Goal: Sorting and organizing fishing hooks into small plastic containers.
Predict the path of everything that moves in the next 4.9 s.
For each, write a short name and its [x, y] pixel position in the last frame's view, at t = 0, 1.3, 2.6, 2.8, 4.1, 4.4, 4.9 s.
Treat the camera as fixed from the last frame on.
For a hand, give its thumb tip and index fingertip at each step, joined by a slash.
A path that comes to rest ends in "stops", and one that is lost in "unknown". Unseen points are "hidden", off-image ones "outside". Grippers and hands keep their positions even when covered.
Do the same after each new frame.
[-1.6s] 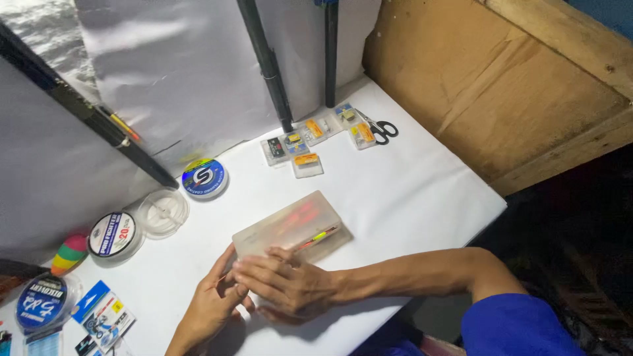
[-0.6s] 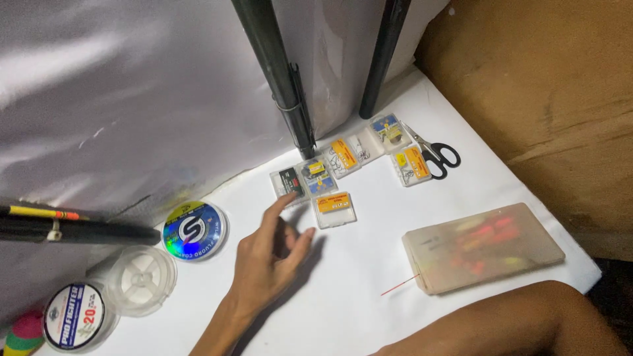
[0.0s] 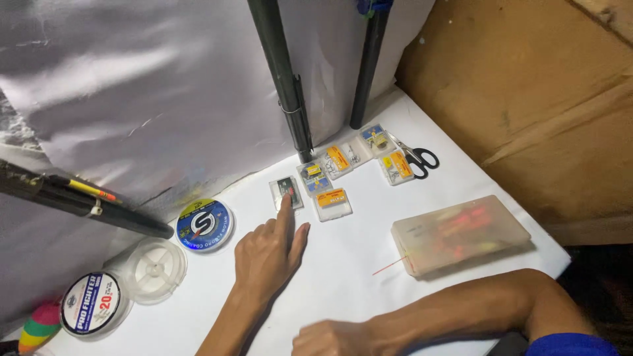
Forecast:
small clear hook case with black label: [286, 193] [285, 343] [263, 322] [241, 307] [233, 320] stops
small clear hook case with orange label: [332, 204] [332, 204] [332, 204] [332, 204] outside outside outside
left hand: [306, 223]/[283, 192] outside outside outside/[226, 352] outside outside outside
right hand: outside outside [290, 333]/[283, 319] [288, 322]/[283, 313] outside outside outside

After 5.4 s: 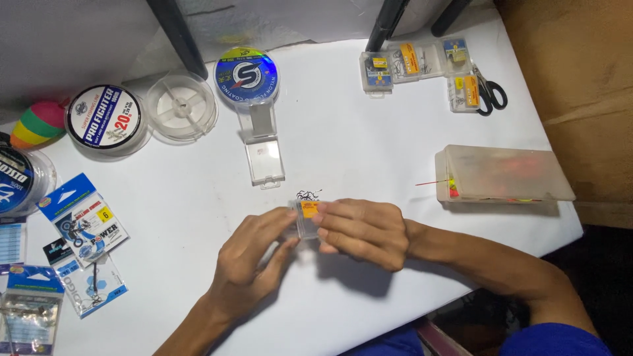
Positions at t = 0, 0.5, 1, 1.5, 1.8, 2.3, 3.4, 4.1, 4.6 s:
small clear hook case with orange label: [310, 220] [305, 203] [306, 182] [338, 150] [334, 135] stops
left hand: [296, 245]/[294, 214] [277, 225]/[288, 232] [278, 233]/[287, 199] [289, 231]/[285, 206] [284, 225]/[287, 212] [281, 229]/[291, 207] [269, 210]/[271, 192] [277, 219]/[279, 211] [264, 189]/[264, 180]
right hand: [320, 243]/[322, 235] [345, 200]/[343, 192] [312, 213]/[306, 201] [338, 193]/[327, 172] [321, 218]/[314, 197] [331, 210]/[324, 199] [348, 167]/[345, 155] [345, 173]/[338, 158] [328, 191]/[320, 178]

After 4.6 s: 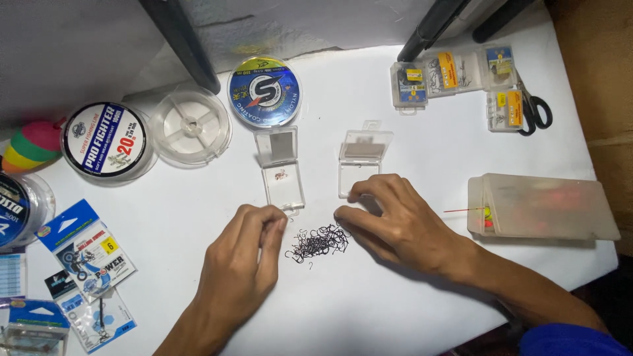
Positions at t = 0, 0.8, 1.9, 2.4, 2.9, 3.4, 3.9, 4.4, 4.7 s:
bunch of black fishing hooks: [318, 243] [318, 243] [313, 245] [309, 245] [318, 246] [309, 255] [310, 244] [315, 250] [315, 250]
left hand: [281, 227]/[280, 217] [293, 234]/[300, 224] [298, 252]/[301, 247] [292, 240]/[295, 234] [303, 252]/[299, 252] [304, 259]/[307, 255] [303, 260]/[301, 259] [290, 222]/[292, 204] [283, 227]/[287, 216]
right hand: [349, 226]/[340, 213] [345, 216]/[345, 201] [334, 246]/[325, 241] [336, 250]/[324, 241] [336, 242]/[327, 234] [319, 269]/[305, 251] [317, 265]/[311, 260] [336, 238]/[334, 233] [332, 230]/[329, 220]

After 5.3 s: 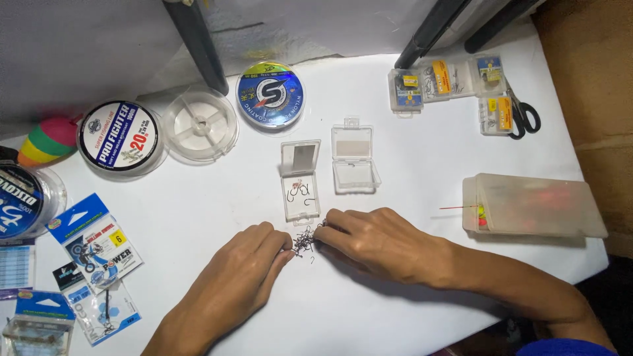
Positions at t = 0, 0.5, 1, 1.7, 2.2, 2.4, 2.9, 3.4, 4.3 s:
bunch of black fishing hooks: [307, 242] [301, 240] [334, 237] [322, 233] [322, 233] [322, 233] [320, 229] [326, 234] [318, 232]
left hand: [287, 259]/[288, 253] [272, 222]/[262, 226] [317, 242]/[312, 250] [285, 232]/[288, 234] [282, 221]/[282, 230] [285, 210]/[280, 221] [287, 248]/[289, 241] [305, 240]/[299, 251] [282, 241]/[287, 230]
right hand: [337, 246]/[321, 232] [326, 244]/[313, 235] [335, 222]/[328, 223] [347, 196]/[339, 192] [367, 178]/[360, 167] [360, 198]/[361, 201] [343, 233]/[331, 218] [330, 254]/[325, 238] [343, 230]/[327, 210]

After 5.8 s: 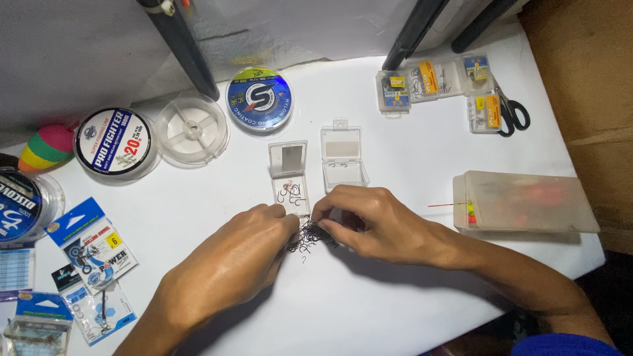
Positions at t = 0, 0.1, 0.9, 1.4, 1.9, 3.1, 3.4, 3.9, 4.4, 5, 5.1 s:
left hand: [275, 257]/[289, 245] [276, 256]/[288, 244] [283, 221]/[294, 198] [272, 246]/[276, 238] [277, 241]/[277, 239] [278, 246]/[281, 242] [274, 251]/[277, 238] [260, 250]/[260, 241] [266, 251]/[263, 245] [273, 217]/[274, 189] [268, 238]/[271, 227]
right hand: [329, 231]/[317, 222] [324, 225]/[314, 217] [377, 236]/[360, 229] [378, 242]/[367, 232] [332, 214]/[324, 204] [366, 233]/[353, 223] [358, 234]/[353, 224] [348, 236]/[344, 227] [323, 223]/[309, 209] [338, 238]/[326, 225] [334, 236]/[325, 224]

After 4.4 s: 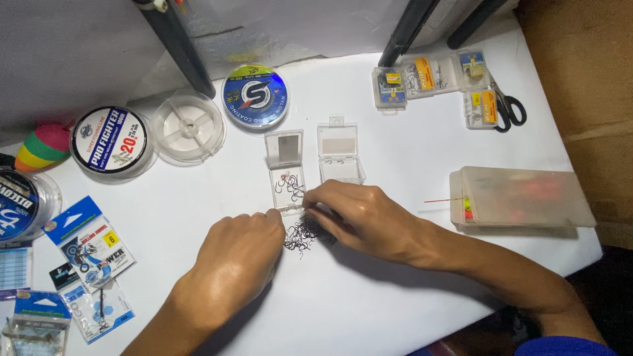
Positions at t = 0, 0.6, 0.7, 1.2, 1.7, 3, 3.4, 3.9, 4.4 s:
left hand: [265, 247]/[262, 241] [270, 213]/[272, 185] [265, 234]/[269, 223] [276, 241]/[284, 225] [296, 215]/[292, 221] [289, 225]/[290, 216] [289, 251]/[294, 242] [294, 233]/[284, 240] [302, 230]/[287, 251]
right hand: [320, 218]/[306, 204] [336, 233]/[323, 220] [332, 232]/[323, 220] [337, 237]/[333, 229] [339, 233]/[336, 227] [345, 262]/[346, 249] [336, 236]/[331, 227] [331, 229]/[327, 221] [333, 240]/[329, 235]

